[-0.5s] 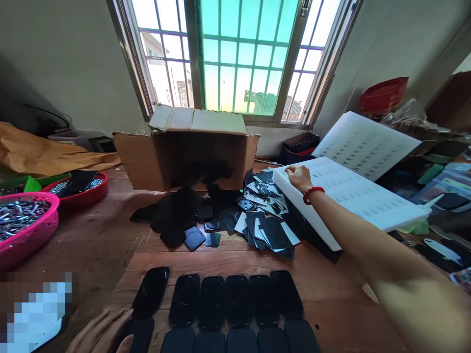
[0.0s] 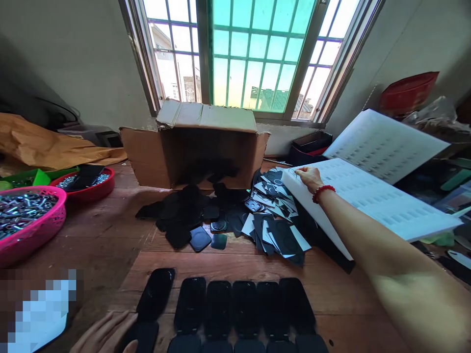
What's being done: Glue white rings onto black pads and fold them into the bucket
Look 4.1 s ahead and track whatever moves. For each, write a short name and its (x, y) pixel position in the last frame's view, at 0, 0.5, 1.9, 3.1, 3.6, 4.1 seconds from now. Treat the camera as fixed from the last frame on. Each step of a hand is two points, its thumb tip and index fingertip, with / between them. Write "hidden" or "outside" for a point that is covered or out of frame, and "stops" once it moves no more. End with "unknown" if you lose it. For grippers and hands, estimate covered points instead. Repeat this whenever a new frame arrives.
white ring: hidden (297, 186) (296, 294) stops
right hand: (294, 168)/(296, 167) (301, 181)/(304, 186) (309, 303)/(299, 300) (292, 172)/(296, 172) (287, 168)/(293, 167) (288, 168)/(293, 165)

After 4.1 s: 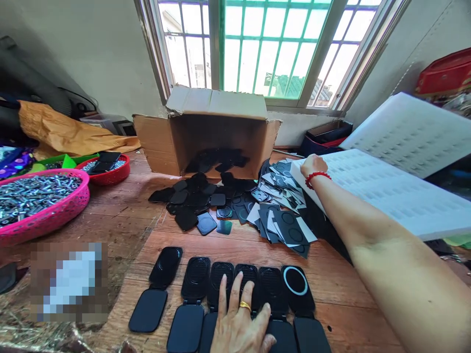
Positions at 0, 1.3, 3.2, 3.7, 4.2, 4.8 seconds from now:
white ring: hidden hidden hidden (373, 198) (246, 276) (245, 278)
left hand: (273, 339)/(269, 304) (269, 333)/(269, 306) (244, 329)/(251, 305) (225, 323)/(235, 305) (236, 333)/(239, 306) (241, 337)/(241, 307)
right hand: (299, 158)/(305, 156) (279, 295)/(275, 299) (372, 189)/(375, 190) (378, 193)/(384, 196) (257, 283)/(254, 289) (257, 293)/(251, 297)

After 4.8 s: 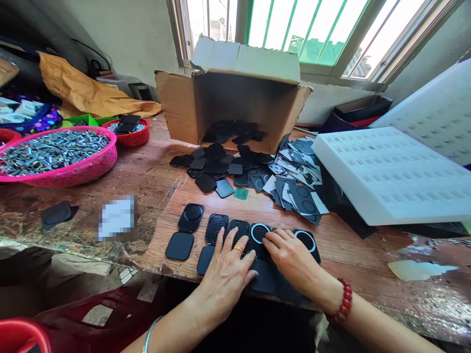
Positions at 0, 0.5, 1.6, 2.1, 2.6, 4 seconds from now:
white ring: hidden hidden hidden hidden (350, 129) (239, 230)
left hand: (255, 272)/(256, 253) (258, 271)/(257, 251) (258, 248)/(262, 233) unknown
right hand: (270, 245)/(265, 248) (264, 239)/(261, 222) (332, 133)/(336, 134) (331, 126)/(337, 123) (355, 124)/(353, 123) (255, 240)/(248, 245)

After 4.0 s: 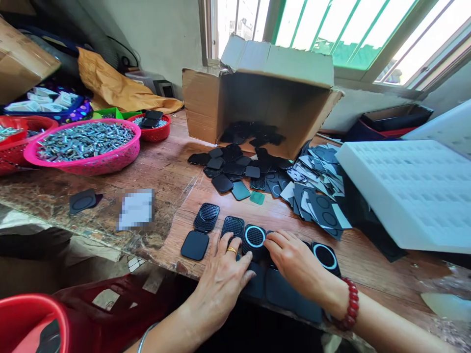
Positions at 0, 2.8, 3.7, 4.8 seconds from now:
white ring: hidden (306, 181) (233, 226) (232, 227)
left hand: (249, 271)/(251, 255) (228, 253)/(228, 244) (229, 261)/(229, 247) (229, 258)/(226, 232)
right hand: (271, 249)/(263, 253) (306, 184)/(306, 184) (244, 239)/(237, 243) (238, 233)/(237, 225)

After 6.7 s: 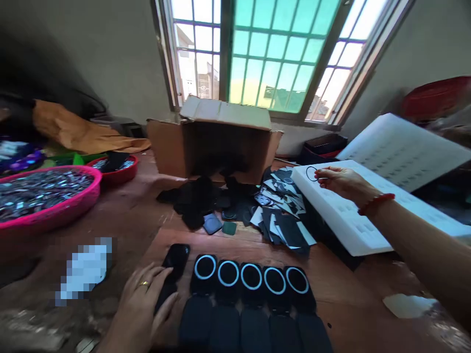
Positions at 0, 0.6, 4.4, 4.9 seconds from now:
white ring: hidden (171, 255) (182, 260) (182, 260)
white foam slotted tray: (368, 206) (368, 206) (407, 166) (370, 204)

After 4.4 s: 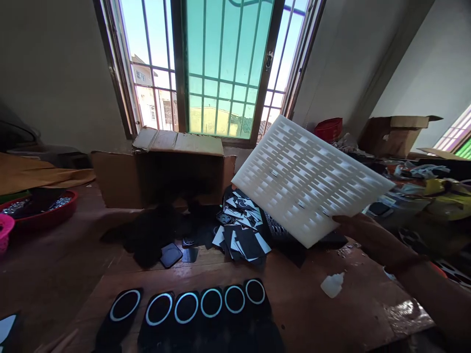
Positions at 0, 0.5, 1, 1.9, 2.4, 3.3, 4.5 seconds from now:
white foam slotted tray: (309, 179) (298, 209) (277, 216) stops
black hinged pad: (116, 324) (116, 324) (116, 324) (128, 343) (123, 347) stops
black hinged pad: hidden hidden hidden hidden (190, 248) (264, 328) hidden
right hand: (333, 216)/(333, 210) (326, 221)/(331, 229) unknown

